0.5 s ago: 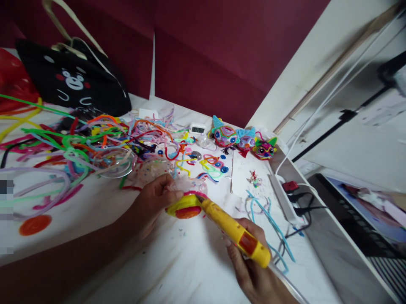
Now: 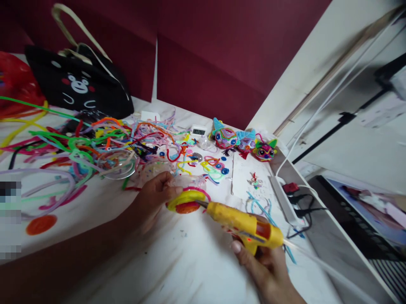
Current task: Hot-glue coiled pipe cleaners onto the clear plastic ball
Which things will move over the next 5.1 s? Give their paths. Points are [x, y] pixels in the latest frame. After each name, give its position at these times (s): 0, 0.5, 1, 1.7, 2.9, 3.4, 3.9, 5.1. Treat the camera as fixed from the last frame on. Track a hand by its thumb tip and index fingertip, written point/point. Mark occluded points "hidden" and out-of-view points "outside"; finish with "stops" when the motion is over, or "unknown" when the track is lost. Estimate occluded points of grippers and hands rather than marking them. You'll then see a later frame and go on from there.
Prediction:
yellow hot glue gun: [246, 226] [212, 245] stops
clear plastic ball with coiled pipe cleaners: [188, 194] [184, 186] [188, 195] [190, 199] [192, 203] [191, 202] [192, 205] [195, 211]
right hand: [232, 242]/[231, 227] [206, 268]/[211, 258] [211, 211]/[215, 199] [205, 200]/[212, 206] [204, 203]/[214, 205] [206, 208]/[215, 194] [211, 209]/[209, 204] [201, 216]/[209, 196]

